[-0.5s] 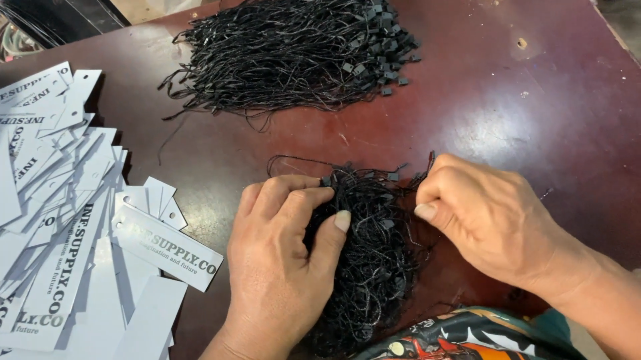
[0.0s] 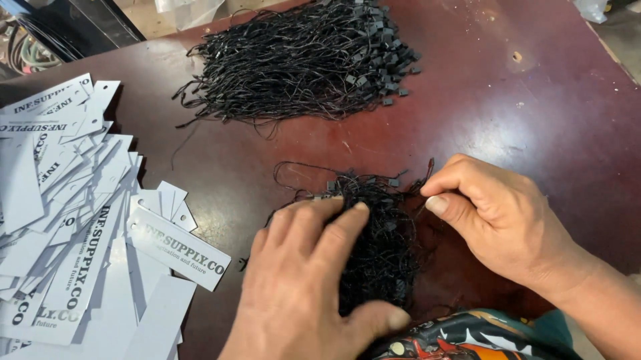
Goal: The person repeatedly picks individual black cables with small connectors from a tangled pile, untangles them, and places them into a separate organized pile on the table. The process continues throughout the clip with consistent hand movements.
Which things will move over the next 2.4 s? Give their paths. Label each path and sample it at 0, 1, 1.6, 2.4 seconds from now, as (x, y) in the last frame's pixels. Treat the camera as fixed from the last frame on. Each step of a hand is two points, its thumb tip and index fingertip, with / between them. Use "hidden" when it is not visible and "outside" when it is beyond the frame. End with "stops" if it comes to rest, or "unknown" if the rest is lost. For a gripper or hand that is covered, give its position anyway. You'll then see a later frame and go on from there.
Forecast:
tangled pile of black cables: (356, 250) (352, 209) (373, 215) (373, 215)
single black cable with connector: (425, 186) (425, 185) (435, 179) (451, 151)
left hand: (390, 304)/(360, 206) (389, 254)/(357, 178) (403, 263)/(378, 180) (413, 181)/(406, 175)
right hand: (433, 198)/(434, 192) (437, 182)/(428, 178) (443, 166)/(439, 157) (496, 99)/(486, 100)

